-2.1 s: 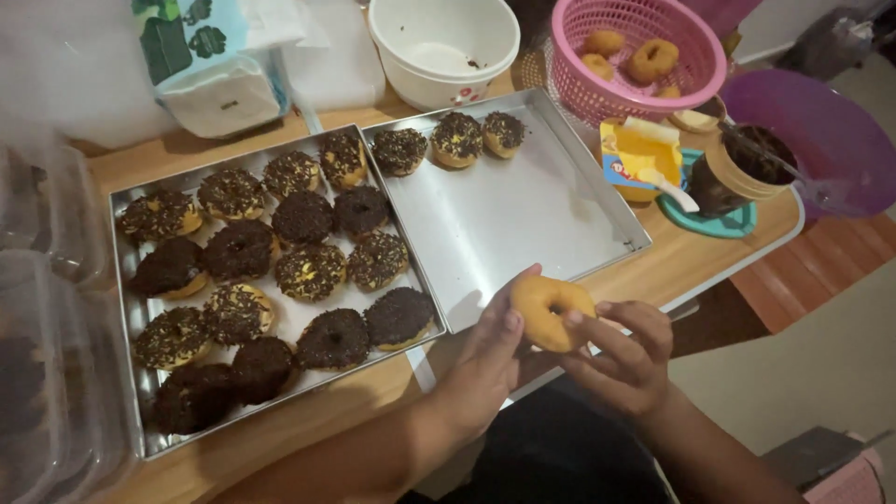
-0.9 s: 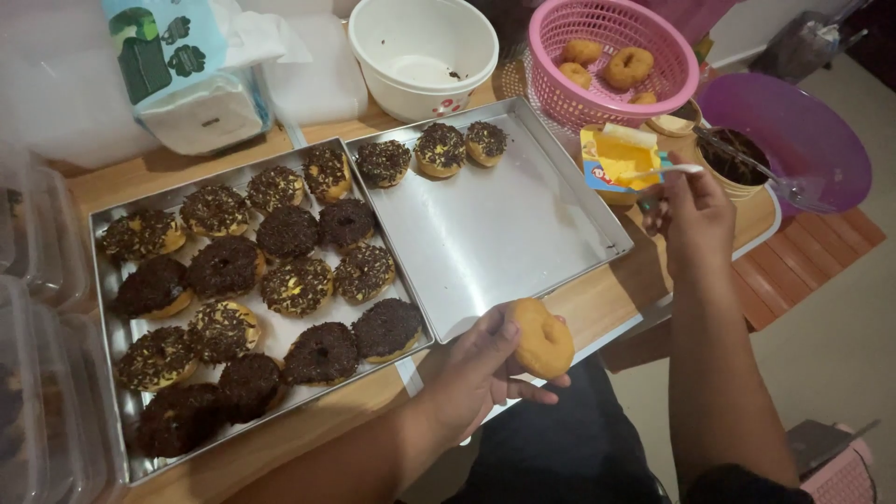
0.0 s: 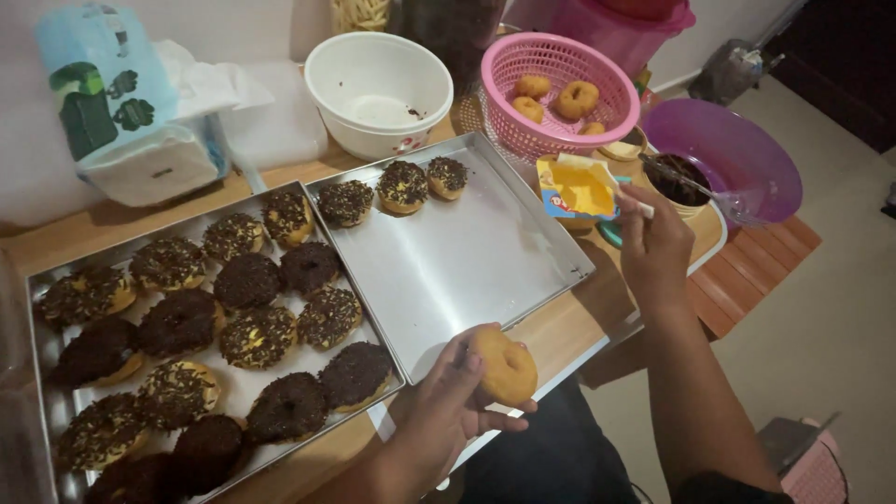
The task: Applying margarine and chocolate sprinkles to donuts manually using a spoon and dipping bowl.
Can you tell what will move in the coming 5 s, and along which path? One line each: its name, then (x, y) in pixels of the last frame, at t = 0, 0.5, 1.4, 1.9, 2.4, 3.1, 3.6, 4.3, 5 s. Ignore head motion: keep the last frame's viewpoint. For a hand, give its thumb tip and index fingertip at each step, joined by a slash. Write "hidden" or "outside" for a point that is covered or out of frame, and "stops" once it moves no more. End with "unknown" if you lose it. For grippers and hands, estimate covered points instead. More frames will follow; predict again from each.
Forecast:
plain golden donut: (503, 367) (504, 365) (501, 362) (501, 364) (503, 364) (501, 351) (484, 347) (481, 346) (498, 357)
white plastic spoon: (631, 204) (612, 204) (601, 215) (624, 200) (642, 197) (569, 331) (543, 337) (630, 312) (612, 351)
left hand: (477, 353)/(496, 332) (479, 353)/(498, 335) (477, 351)/(496, 333) (476, 351)/(495, 338) (474, 350)/(495, 322) (465, 352)/(493, 317) (454, 360)/(474, 323) (450, 363)/(476, 310) (482, 384)/(495, 324)
right hand: (629, 200)/(624, 187) (615, 206)/(608, 193) (609, 211)/(599, 208) (626, 199)/(614, 203) (697, 202)/(669, 201) (604, 303)/(587, 311) (581, 315)/(562, 320) (689, 306)/(658, 316) (645, 354)/(637, 346)

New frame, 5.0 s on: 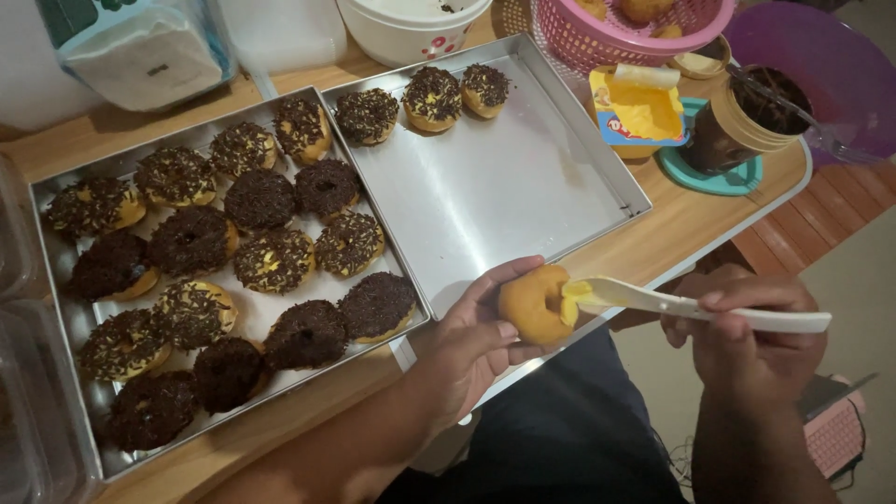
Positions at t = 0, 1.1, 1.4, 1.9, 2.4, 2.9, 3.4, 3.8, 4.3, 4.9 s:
plain golden donut: (538, 304) (543, 306) (536, 299) (541, 300) (532, 288) (531, 293) (526, 298) (532, 299) (533, 283) (540, 300)
white plastic spoon: (686, 308) (678, 301) (679, 320) (671, 313) (636, 338) (667, 344) (638, 349) (640, 336) (678, 332) (671, 317)
left hand: (519, 333)/(536, 266) (537, 346)/(540, 267) (536, 336)/(530, 257) (540, 343)/(536, 259) (536, 325)/(519, 256) (536, 329)/(510, 264) (534, 331)/(500, 272) (543, 336)/(505, 276) (515, 306)/(523, 245) (505, 304)/(535, 259)
right hand: (724, 314)/(711, 303) (746, 304)/(694, 293) (748, 325)/(688, 313) (741, 318)/(687, 304) (684, 373)/(652, 346) (699, 381)/(689, 362) (654, 392)/(656, 376) (666, 369)/(656, 357) (697, 353)/(689, 345) (703, 338)/(704, 325)

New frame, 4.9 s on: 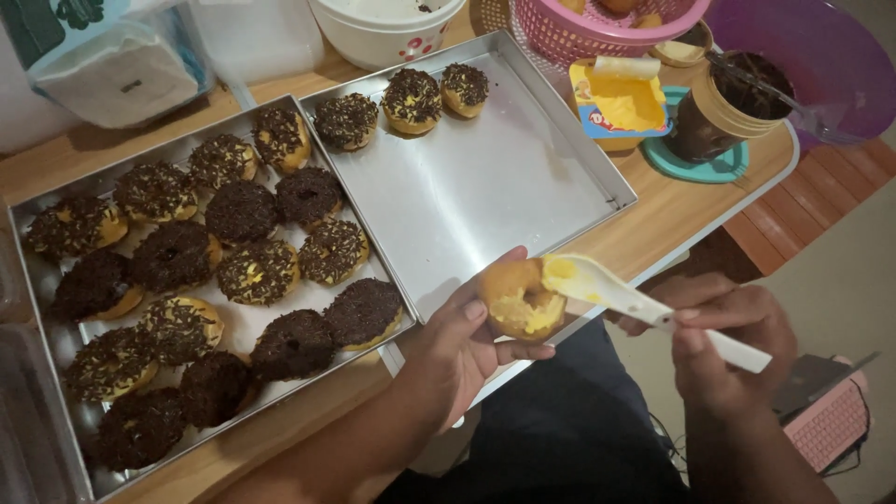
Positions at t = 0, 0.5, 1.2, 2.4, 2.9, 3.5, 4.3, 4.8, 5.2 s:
plain golden donut: (524, 298) (529, 304) (540, 333) (549, 354) (552, 339) (547, 330) (547, 332) (537, 313) (537, 315)
white plastic spoon: (651, 311) (675, 292) (653, 286) (661, 270) (661, 295) (676, 281) (672, 276) (618, 295) (641, 263)
left hand: (487, 304)/(518, 257) (490, 298)/(534, 280) (496, 299)/(564, 321) (512, 321)/(584, 331) (516, 317)/(555, 314) (506, 308)/(554, 307) (511, 309)/(546, 305) (518, 314)/(525, 288) (519, 323)/(520, 287)
right hand: (683, 330)/(684, 318) (712, 320)/(722, 306) (721, 286)/(698, 298) (747, 238)/(686, 255) (735, 228)/(692, 269) (782, 240)/(729, 258) (791, 278)/(731, 276) (702, 243)/(663, 259) (717, 226)/(688, 237)

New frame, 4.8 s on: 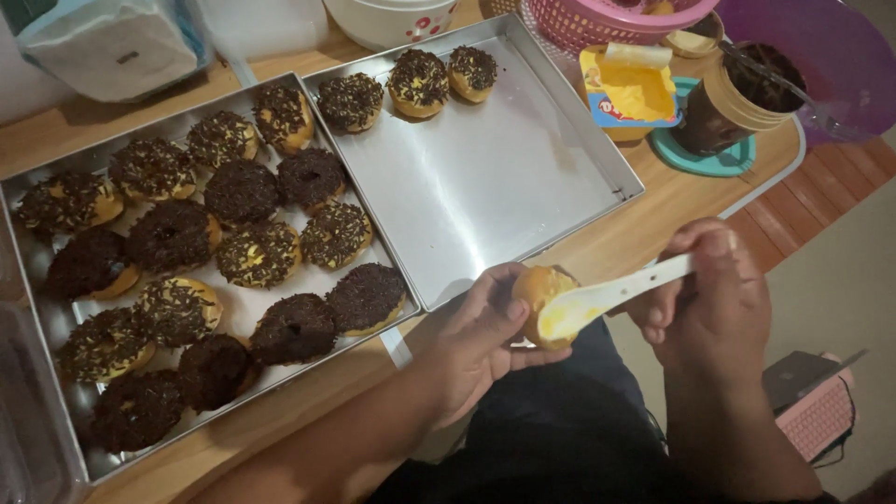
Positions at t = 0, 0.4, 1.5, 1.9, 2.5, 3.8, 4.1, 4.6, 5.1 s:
plain golden donut: (545, 304) (544, 306) (532, 293) (525, 285) (531, 296) (536, 302) (538, 305) (539, 300) (537, 297)
white plastic spoon: (627, 287) (651, 256) (684, 268) (660, 287) (667, 291) (716, 116) (682, 121) (681, 123) (690, 101)
left hand: (525, 304)/(531, 279) (526, 313)/(527, 278) (499, 297)/(514, 268) (493, 292)/(500, 263) (498, 302)/(513, 269) (515, 297)/(527, 267) (512, 298)/(533, 271) (522, 302)/(534, 265) (528, 314)/(530, 261)
right hand: (716, 236)/(674, 251) (730, 219)/(700, 230) (778, 251)/(734, 264) (756, 268)/(710, 275) (787, 275)/(731, 282) (775, 119)/(736, 102) (682, 120)/(678, 102) (686, 115)/(674, 114) (728, 89)/(692, 96)

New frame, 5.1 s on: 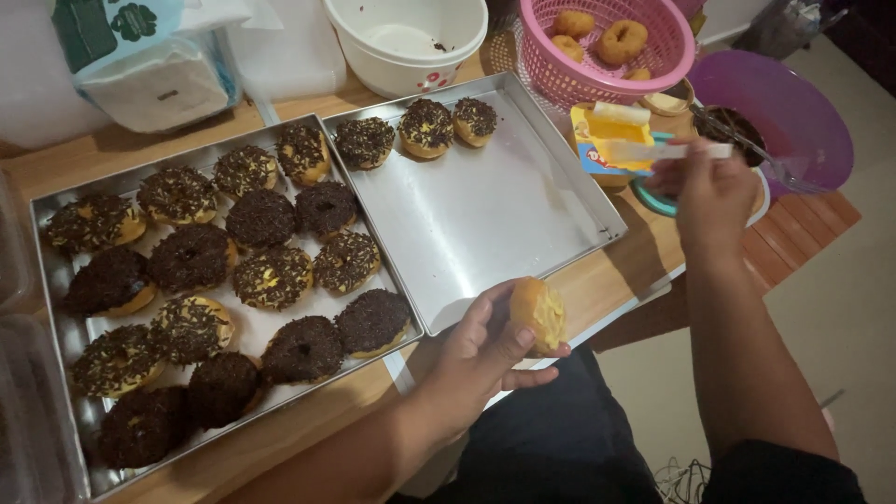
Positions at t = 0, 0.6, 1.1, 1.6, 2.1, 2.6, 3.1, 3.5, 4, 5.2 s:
plain golden donut: (536, 316) (539, 306) (552, 326) (560, 358) (555, 343) (539, 325) (535, 324) (534, 327) (552, 328) (548, 322)
white plastic spoon: (666, 151) (655, 238) (595, 279) (585, 283) (669, 268) (615, 313) (661, 298) (666, 301) (686, 327) (669, 302)
left hand: (529, 330)/(529, 285) (519, 316)/(526, 275) (527, 327)/(550, 301) (538, 350)/(564, 333) (518, 330)/(557, 338) (500, 318)/(550, 313) (499, 320)/(534, 305) (501, 322)/(535, 308) (521, 326)/(544, 310) (521, 328)/(542, 293)
right hand: (698, 143)/(668, 147) (705, 217)/(682, 224) (613, 209)/(598, 239) (595, 214)/(583, 244) (730, 201)/(687, 231) (668, 255)/(650, 297) (707, 241)/(700, 270) (726, 246)/(706, 290) (795, 322)/(734, 326) (736, 301)/(705, 300)

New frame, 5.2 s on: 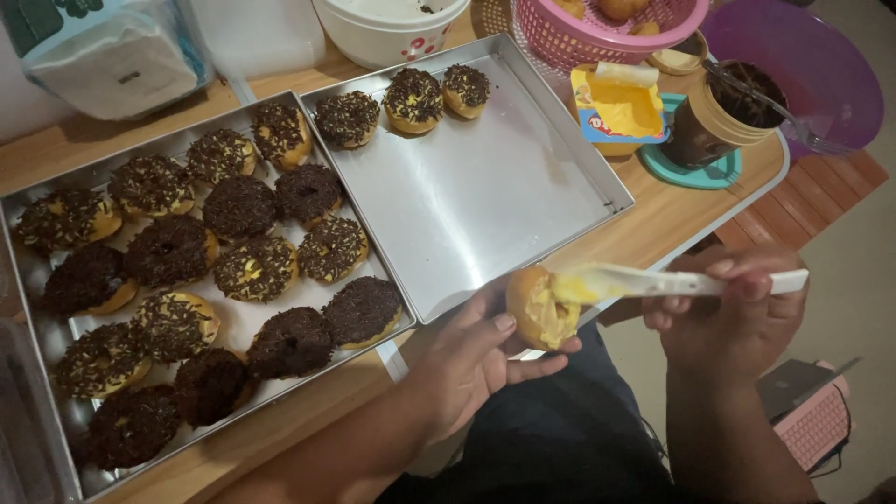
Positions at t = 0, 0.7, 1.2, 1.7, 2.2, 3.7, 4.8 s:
plain golden donut: (543, 308) (528, 292) (518, 285) (516, 284) (524, 289) (533, 304) (529, 311)
white plastic spoon: (675, 284) (707, 296) (655, 278) (658, 271) (644, 270) (641, 293) (654, 295)
left hand: (514, 316)/(538, 277) (524, 322)/(513, 263) (528, 328)/(497, 263) (512, 314)/(500, 256) (512, 316)/(507, 258) (511, 332)/(534, 271) (498, 324)/(526, 279)
right hand: (749, 282)/(714, 281) (772, 286)/(751, 292) (707, 242)/(685, 264) (719, 240)/(692, 254) (709, 243)/(679, 254) (712, 274)/(679, 278) (718, 314)/(682, 301)

